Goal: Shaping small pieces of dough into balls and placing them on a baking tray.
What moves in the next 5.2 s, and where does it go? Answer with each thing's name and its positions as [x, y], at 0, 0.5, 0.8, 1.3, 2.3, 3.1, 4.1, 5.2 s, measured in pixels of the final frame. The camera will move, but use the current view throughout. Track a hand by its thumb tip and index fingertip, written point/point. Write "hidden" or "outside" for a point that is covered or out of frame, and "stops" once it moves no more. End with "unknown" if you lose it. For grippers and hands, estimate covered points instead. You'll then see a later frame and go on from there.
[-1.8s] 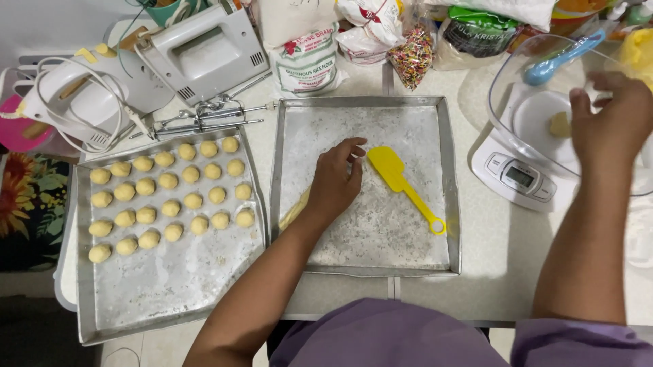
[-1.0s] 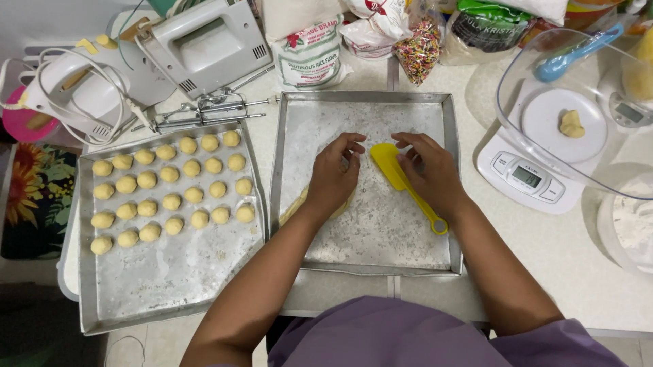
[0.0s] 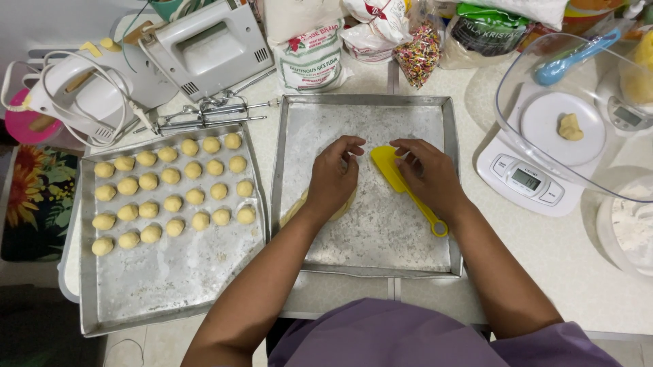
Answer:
tiny scrap of dough: hidden hidden [385, 169] [423, 149] hidden hidden hidden hidden
left hand: [350, 158]/[364, 142] [349, 168]/[365, 148] [355, 165]/[367, 151] [361, 165]/[370, 157] stops
right hand: [397, 160]/[392, 145] [397, 161]/[398, 136] [409, 153]/[404, 135] [421, 146]/[419, 142] [424, 156]/[412, 149] [405, 161]/[399, 157] [405, 162]/[399, 156] [549, 140]/[575, 108]

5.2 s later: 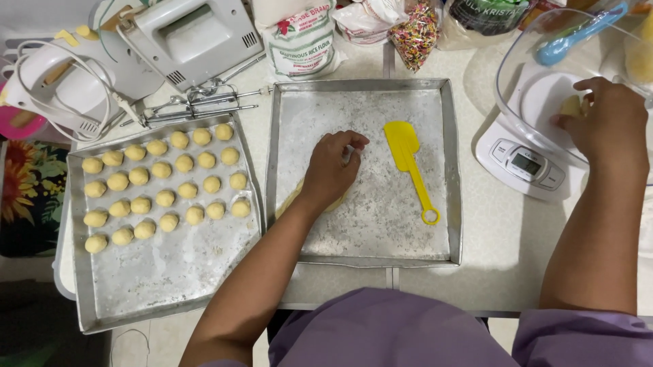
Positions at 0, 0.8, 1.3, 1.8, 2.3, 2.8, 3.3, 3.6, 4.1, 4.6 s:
yellow plastic spatula: [410, 165] [410, 165] [405, 154] [401, 153] [389, 154] [390, 158] [409, 158] [411, 169] stops
small portion of dough: [573, 107] [378, 148] [371, 146] [369, 154] [370, 157] [365, 155] [375, 144] [407, 132] [567, 106] [573, 103]
left hand: [356, 153]/[367, 145] [380, 157]/[376, 139] [372, 152]/[369, 143] [370, 161]/[372, 148] [371, 163]/[373, 154] [366, 158]/[368, 150] [376, 149]/[371, 133] [378, 154]/[370, 128] [332, 140]/[344, 128] [340, 144]/[350, 132]
right hand: [551, 122]/[579, 86] [368, 154]/[369, 141] [392, 139]/[398, 127] [395, 146]/[402, 123] [384, 149]/[383, 153] [389, 156]/[388, 161] [395, 141]/[394, 117] [413, 134]/[415, 129] [580, 79]/[584, 63] [393, 148]/[387, 146]

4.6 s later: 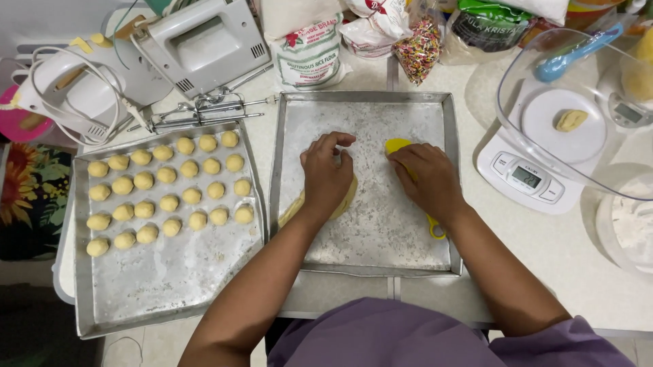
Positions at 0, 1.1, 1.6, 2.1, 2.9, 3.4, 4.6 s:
small portion of dough: [570, 120] [570, 120] [570, 120] [496, 135] [395, 156] [385, 152] [380, 153]
left hand: [344, 154]/[354, 143] [345, 155]/[358, 148] [345, 155]/[358, 149] [349, 156]/[364, 151] [372, 156]/[379, 140] [377, 156]/[376, 134] [379, 160]/[377, 148]
right hand: [396, 159]/[390, 157] [397, 158]/[391, 153] [414, 146]/[406, 141] [549, 130]/[560, 118] [385, 156]/[379, 151] [382, 158]/[379, 147] [382, 160]/[378, 139]

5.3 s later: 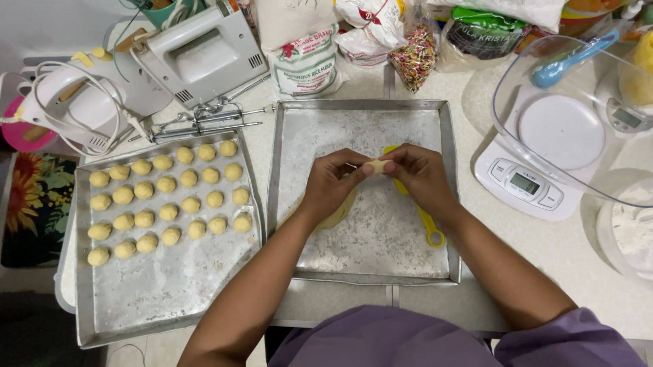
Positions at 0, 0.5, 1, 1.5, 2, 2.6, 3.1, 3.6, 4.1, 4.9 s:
left hand: [376, 167]/[375, 161] [374, 167]/[374, 152] [379, 171]/[370, 148] [371, 172]/[372, 170] [373, 168]/[372, 156] [373, 168]/[372, 149] [376, 170]/[375, 160] [372, 165]/[366, 141] [367, 167]/[368, 158] [365, 157]/[372, 149]
right hand: [381, 163]/[379, 158] [370, 173]/[372, 146] [382, 165]/[375, 159] [386, 159]/[385, 157] [375, 173]/[374, 149] [381, 157]/[373, 146] [386, 154]/[386, 152] [373, 175]/[377, 154] [369, 173]/[366, 156] [378, 164]/[377, 147]

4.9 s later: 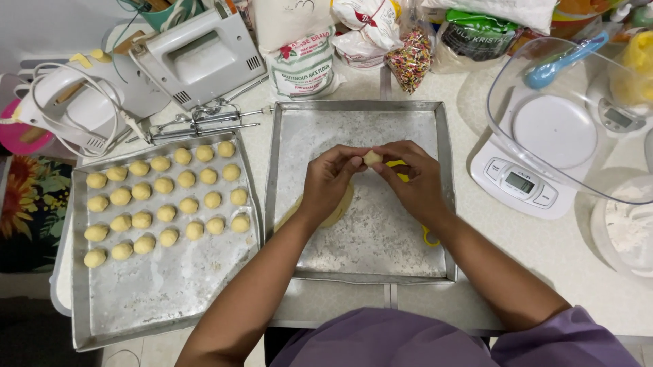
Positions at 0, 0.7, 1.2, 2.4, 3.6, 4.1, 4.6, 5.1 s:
yellow plastic spatula: [404, 180] [404, 180] [404, 180] [404, 180] [406, 200] [422, 198] stops
large log of dough: [324, 206] [324, 206] [324, 206] [324, 206] [321, 201] [319, 191] [315, 198] [346, 214]
small portion of dough: [372, 158] [367, 159] [365, 163] [222, 123] [240, 249] stops
tiny scrap of dough: hidden hidden hidden hidden [382, 160] [374, 162] [361, 169] hidden
left hand: [362, 156]/[369, 148] [373, 167]/[368, 149] [370, 166]/[368, 153] [200, 129]/[212, 111] [361, 218]/[326, 177] [334, 190]/[329, 173] [308, 175]/[317, 153] [371, 188]/[374, 185]
right hand: [375, 164]/[374, 147] [370, 172]/[378, 143] [380, 166]/[390, 133] [369, 174]/[369, 145] [401, 176]/[399, 145] [382, 168]/[372, 162] [361, 171]/[363, 164] [377, 155]/[358, 153]

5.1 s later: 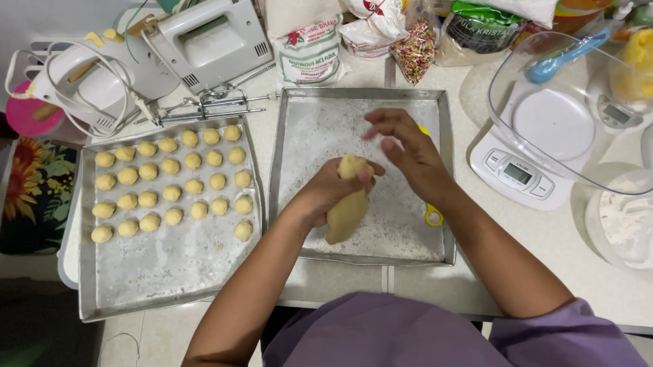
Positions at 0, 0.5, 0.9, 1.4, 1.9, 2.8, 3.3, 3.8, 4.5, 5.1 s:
yellow plastic spatula: [426, 171] [426, 171] [426, 171] [426, 171] [426, 171] [426, 171] [412, 164] [393, 152] [362, 126] [372, 146]
large log of dough: [349, 200] [379, 206] [384, 201] [391, 190] [387, 173] [350, 180] [341, 184] [338, 185] [335, 188] [333, 188]
left hand: [375, 172]/[378, 171] [412, 181]/[397, 158] [420, 208]/[408, 204] [407, 200]/[415, 200] [398, 190]/[409, 202] [340, 207]/[322, 187] [385, 171]/[384, 144] [385, 165]/[380, 152] [374, 166]/[371, 167] [377, 163]/[373, 157]
right hand: [383, 137]/[364, 137] [381, 154]/[375, 175] [423, 110]/[376, 155] [431, 75]/[415, 131] [404, 123]/[382, 111] [381, 150]/[378, 142] [409, 158]/[423, 125] [397, 146]/[397, 142] [377, 143]/[376, 147] [388, 152]/[386, 160]

